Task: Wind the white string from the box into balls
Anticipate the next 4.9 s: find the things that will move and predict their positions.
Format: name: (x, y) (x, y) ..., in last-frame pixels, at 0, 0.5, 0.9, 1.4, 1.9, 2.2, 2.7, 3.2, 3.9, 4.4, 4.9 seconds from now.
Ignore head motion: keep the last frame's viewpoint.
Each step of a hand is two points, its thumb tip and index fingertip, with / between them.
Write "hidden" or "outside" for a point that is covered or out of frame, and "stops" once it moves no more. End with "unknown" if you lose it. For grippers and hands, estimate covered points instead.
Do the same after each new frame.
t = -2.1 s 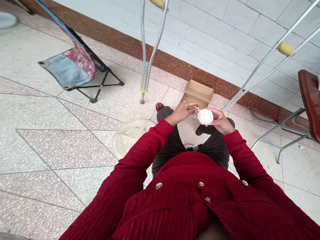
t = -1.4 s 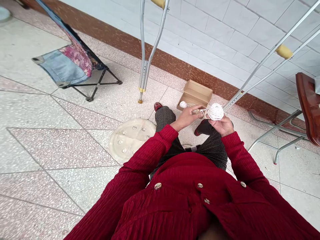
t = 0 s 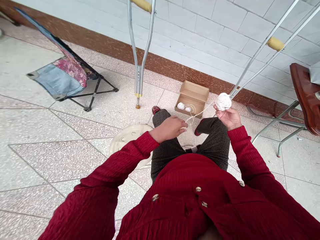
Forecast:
large white string ball: (223, 101) (215, 108) (216, 108) (221, 104) (228, 97) (217, 100) (213, 104) (209, 101) (194, 129) (213, 104) (200, 128)
left hand: (186, 129)/(188, 129) (207, 109)/(207, 111) (199, 111)/(204, 108) (196, 120)/(195, 126) (185, 116)/(183, 120) (191, 101)/(194, 92) (200, 114)/(200, 120) (194, 125)/(190, 131) (189, 115)/(186, 123) (201, 131)/(198, 138) (194, 126)/(193, 132)
right hand: (223, 109)/(223, 98) (216, 115)/(215, 103) (216, 115)/(215, 104) (222, 111)/(223, 98) (228, 106)/(228, 91) (219, 107)/(218, 97) (216, 108)/(214, 100) (206, 106)/(210, 99) (197, 132)/(196, 122) (211, 111)/(216, 104) (202, 135)/(203, 125)

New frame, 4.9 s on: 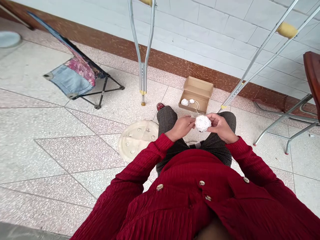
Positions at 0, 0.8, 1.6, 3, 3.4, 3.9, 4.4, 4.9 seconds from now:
large white string ball: (202, 123) (210, 108) (214, 106) (209, 108) (203, 116) (205, 120) (205, 116) (204, 127)
left hand: (197, 122)/(196, 127) (202, 127)/(199, 134) (199, 131)/(197, 136) (195, 128)/(195, 132) (194, 124)/(190, 130) (199, 125)/(196, 132) (193, 130)/(193, 132) (198, 121)/(200, 123)
right hand: (204, 130)/(205, 120) (210, 115)/(212, 108) (212, 114)/(214, 105) (208, 114)/(210, 104) (205, 120)/(202, 111) (206, 128)/(207, 115) (207, 120)/(201, 112) (208, 132)/(204, 123)

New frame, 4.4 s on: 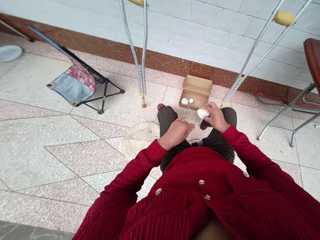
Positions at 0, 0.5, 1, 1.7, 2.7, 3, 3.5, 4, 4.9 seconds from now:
large white string ball: (203, 113) (203, 124) (215, 108) (201, 132) (211, 104) (210, 104) (200, 125) (217, 110) (201, 128)
left hand: (193, 128)/(193, 130) (197, 119)/(199, 121) (200, 126)/(200, 129) (197, 124)/(196, 128) (203, 132)/(199, 140) (200, 132)/(194, 140) (194, 121)/(193, 126) (200, 127)/(198, 134) (197, 119)/(198, 122)
right hand: (206, 117)/(199, 110) (208, 129)/(203, 120) (217, 113)/(214, 104) (204, 135)/(199, 127) (213, 107)/(217, 104) (211, 106)/(215, 102) (202, 127)/(200, 122) (219, 112)/(222, 109) (204, 130)/(199, 117)

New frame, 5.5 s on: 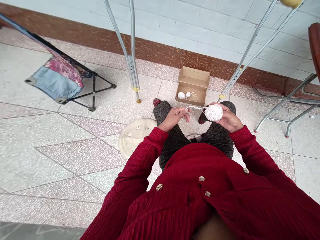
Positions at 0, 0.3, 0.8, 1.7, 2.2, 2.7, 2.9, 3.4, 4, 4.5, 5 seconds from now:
large white string ball: (214, 113) (231, 105) (233, 90) (237, 84) (232, 86) (227, 91) (227, 91) (225, 93) (224, 104) (226, 99) (229, 94)
left hand: (190, 110)/(191, 114) (178, 104)/(180, 107) (207, 107)/(211, 99) (196, 110)/(197, 114) (207, 97)/(209, 90) (219, 98)/(218, 103) (213, 99)/(212, 105) (204, 107)/(205, 111) (206, 102)/(205, 109) (203, 109)/(201, 116) (197, 99)/(200, 92)
right hand: (217, 115)/(212, 105) (233, 105)/(227, 98) (235, 92)/(232, 82) (240, 87)/(239, 79) (234, 90)/(233, 80) (230, 94)/(229, 86) (230, 94)/(229, 87) (229, 96)/(229, 90) (226, 107)/(220, 97) (228, 102)/(225, 93) (231, 97)/(228, 89)

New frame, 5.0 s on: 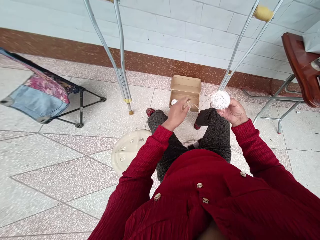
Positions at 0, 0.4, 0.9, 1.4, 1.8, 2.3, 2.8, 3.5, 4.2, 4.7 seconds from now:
large white string ball: (220, 100) (218, 102) (214, 105) (209, 119) (209, 110) (209, 101) (199, 112) (201, 114) (205, 101) (194, 124)
left hand: (191, 107)/(192, 100) (208, 105)/(208, 110) (199, 111)/(198, 117) (191, 108)/(191, 113) (200, 109)/(199, 115) (196, 121)/(194, 128) (195, 115)/(193, 116) (185, 113)/(189, 115) (197, 126)/(194, 134) (192, 113)/(191, 117)
right hand: (222, 102)/(219, 95) (220, 104)/(217, 96) (218, 108)/(215, 99) (212, 120)/(206, 113) (213, 111)/(209, 104) (212, 105)/(211, 99) (200, 116)/(202, 110) (205, 120)/(200, 106) (203, 106)/(207, 98) (195, 130)/(195, 120)

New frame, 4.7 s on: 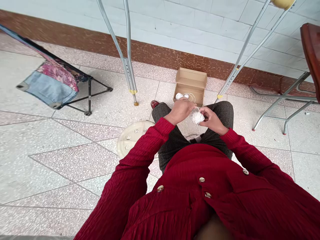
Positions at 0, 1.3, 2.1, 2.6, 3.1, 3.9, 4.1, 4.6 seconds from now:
large white string ball: (198, 118) (202, 118) (203, 116) (204, 119) (214, 97) (205, 119) (207, 112) (199, 118)
left hand: (196, 107)/(195, 111) (195, 115)/(191, 122) (199, 122)/(199, 125) (196, 120)/(196, 126) (200, 125)/(198, 131) (194, 119)/(193, 124) (196, 120)/(194, 126) (196, 121)/(196, 123)
right hand: (199, 124)/(199, 114) (206, 122)/(203, 114) (204, 121)/(203, 112) (204, 128)/(205, 115) (209, 105)/(215, 97) (207, 126)/(204, 112) (209, 119)/(208, 106) (198, 124)/(198, 114)

